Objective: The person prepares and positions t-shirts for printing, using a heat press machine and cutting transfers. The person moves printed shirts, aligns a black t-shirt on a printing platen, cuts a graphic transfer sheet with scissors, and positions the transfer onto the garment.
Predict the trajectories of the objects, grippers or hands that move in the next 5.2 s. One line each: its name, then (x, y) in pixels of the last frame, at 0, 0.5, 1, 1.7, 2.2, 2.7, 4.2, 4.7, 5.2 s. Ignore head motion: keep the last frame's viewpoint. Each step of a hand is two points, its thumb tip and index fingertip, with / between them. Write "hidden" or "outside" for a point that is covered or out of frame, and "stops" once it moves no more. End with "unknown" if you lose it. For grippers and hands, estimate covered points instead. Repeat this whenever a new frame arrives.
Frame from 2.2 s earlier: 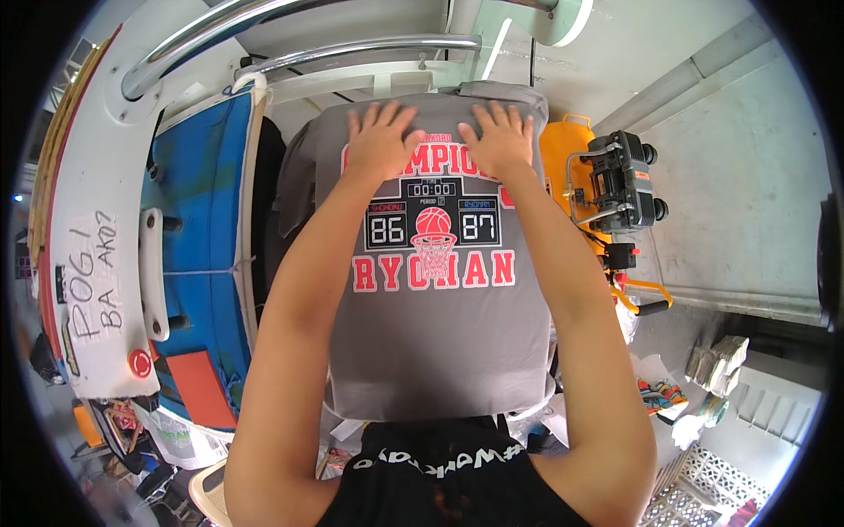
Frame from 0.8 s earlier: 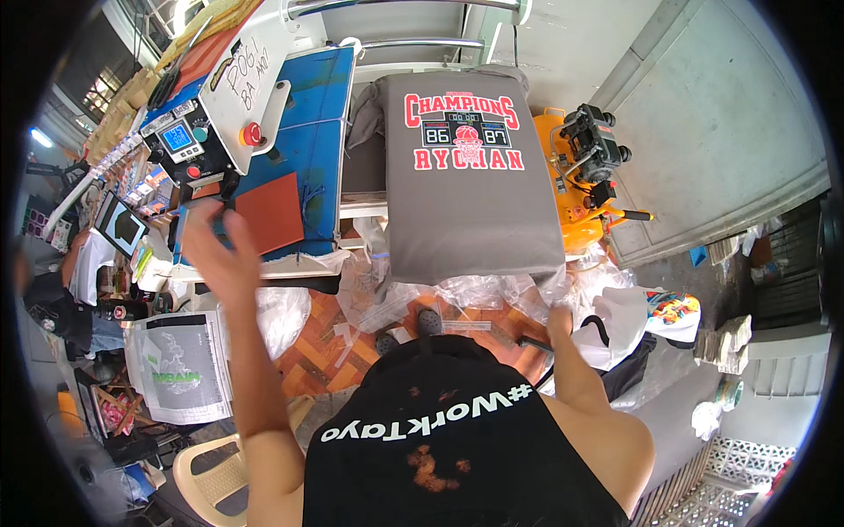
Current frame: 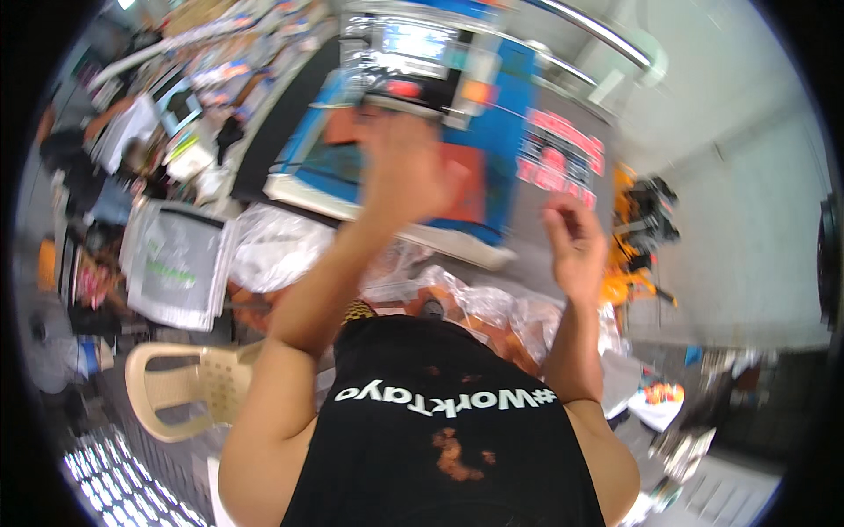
black t-shirt: (281, 119) (281, 119) (281, 119) (325, 88) (357, 99) (372, 205) (405, 204) (350, 147) (335, 121)
blue and white heat press head: (415, 105) (531, 115) (561, 132) (558, 122) stops
left hand: (460, 168)/(428, 135) (223, 241)/(226, 236) (256, 141)/(275, 155) (282, 47)/(297, 48) (278, 126)/(297, 101) (316, 59)/(318, 18) (241, 84)/(242, 70) (203, 98)/(198, 85) (92, 87)/(90, 60)
right hand: (546, 215)/(551, 198) (611, 140)/(649, 169) (652, 181)/(676, 198) (669, 221)/(687, 221) (416, 21)/(423, 22) (326, 61)/(373, 58) (480, 259)/(502, 246) unknown

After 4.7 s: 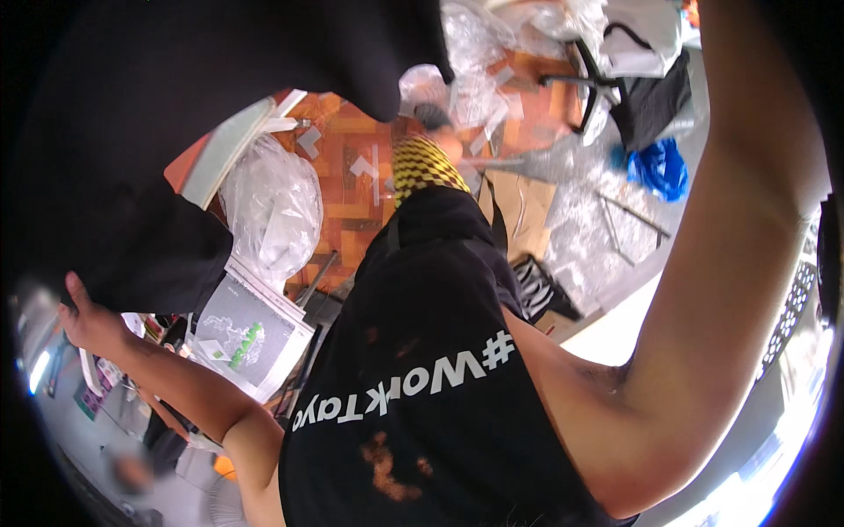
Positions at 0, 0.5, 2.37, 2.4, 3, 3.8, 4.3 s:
black t-shirt: (165, 92) (112, 95) (223, 87) (230, 86) (243, 81) (228, 80) (240, 67)

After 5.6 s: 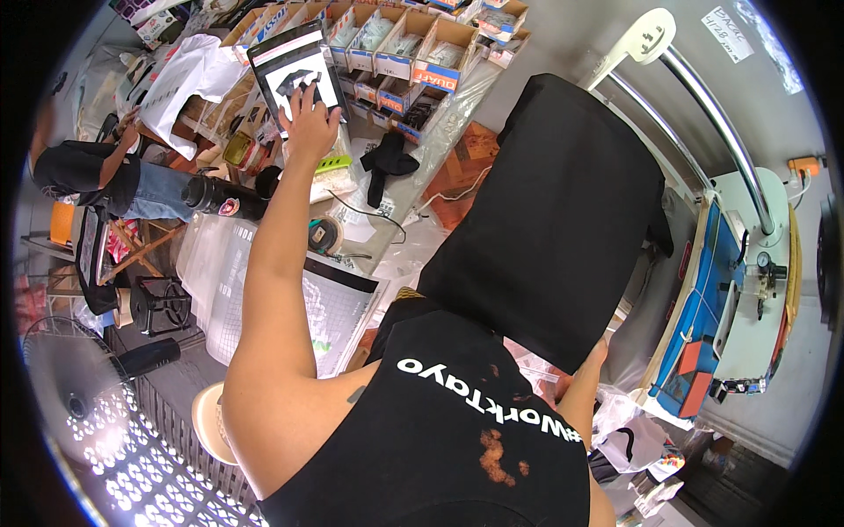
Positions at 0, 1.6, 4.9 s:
left hand: (338, 111)/(323, 115) (310, 125)/(310, 95) (420, 160)/(421, 145)

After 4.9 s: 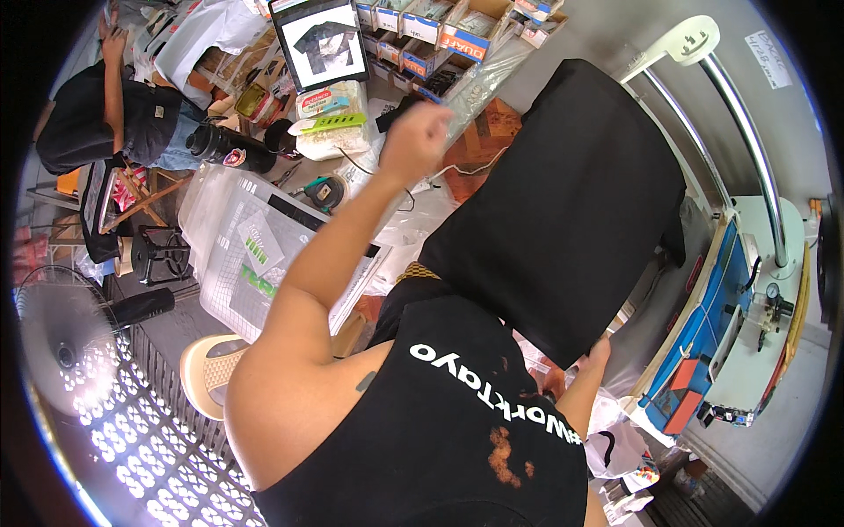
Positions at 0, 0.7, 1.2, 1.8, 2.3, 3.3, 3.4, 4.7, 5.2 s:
black t-shirt: (561, 213) (575, 210) (559, 220) (558, 226) (565, 214) (568, 195) stops
left hand: (436, 125)/(439, 110) (437, 191)/(441, 195) (435, 196)/(443, 202) (421, 184)/(432, 191) (468, 148)/(485, 164) (517, 69)/(521, 59) (519, 68)/(523, 57) (572, 46)/(563, 45) (600, 93)/(598, 90)

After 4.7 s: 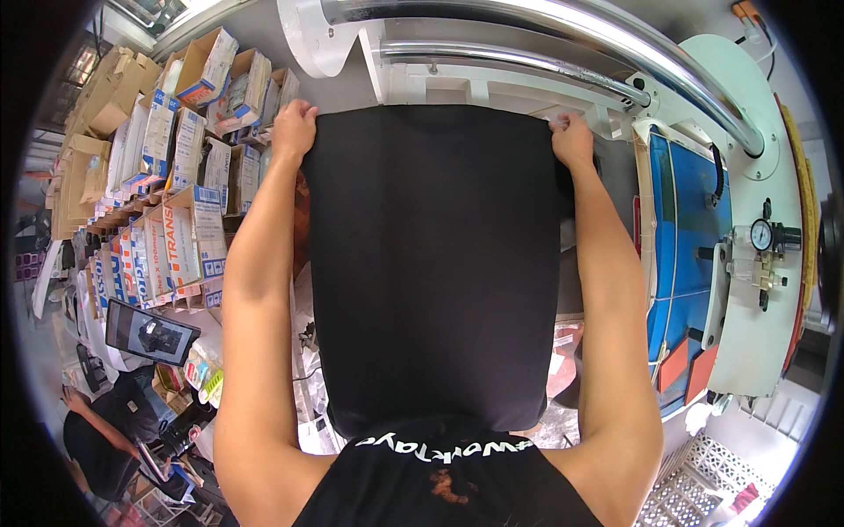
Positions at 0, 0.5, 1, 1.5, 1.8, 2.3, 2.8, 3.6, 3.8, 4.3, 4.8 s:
black t-shirt: (435, 261) (435, 269) (437, 262) (425, 258) (432, 268) (434, 264) (437, 269) (432, 296) (428, 302) (430, 315) (437, 314)
left hand: (314, 104)/(309, 108) (371, 139)/(368, 135) (291, 201)/(326, 199) (275, 177)/(289, 171) (282, 169)/(297, 162) (287, 172)/(299, 171) (308, 201)/(325, 202) (308, 318)/(318, 310) (308, 328)/(316, 324) (314, 363)/(325, 360) (312, 362)/(322, 361)
right hand: (552, 118)/(557, 117) (476, 141)/(494, 133) (577, 210)/(537, 210) (567, 179)/(566, 187) (585, 182)/(570, 183) (571, 181)/(574, 192) (565, 230)/(549, 235) (563, 329)/(551, 323) (563, 340)/(552, 336) (562, 354)/(552, 348) (559, 355)/(554, 353)

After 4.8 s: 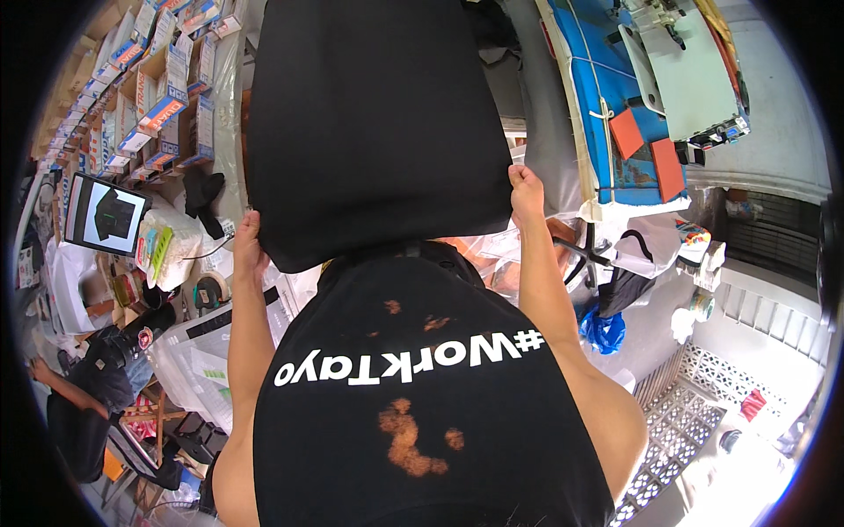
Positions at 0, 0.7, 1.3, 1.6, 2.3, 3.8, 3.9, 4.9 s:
black t-shirt: (373, 125) (367, 105) (359, 86) (355, 81) (372, 86) (372, 123) (372, 126) (387, 96)
left hand: (258, 209)/(268, 210) (249, 141)/(273, 135) (241, 106)/(262, 97) (232, 75)/(242, 68) (269, 66)/(280, 68) (257, 211)/(274, 203) (257, 212)/(274, 204) (369, 192)/(374, 162)
right hand: (510, 167)/(505, 168) (499, 132)/(481, 138) (493, 113)/(479, 115) (493, 96)/(484, 100) (472, 41)/(481, 59) (512, 164)/(504, 169) (509, 163)/(503, 169) (501, 213)/(506, 214)

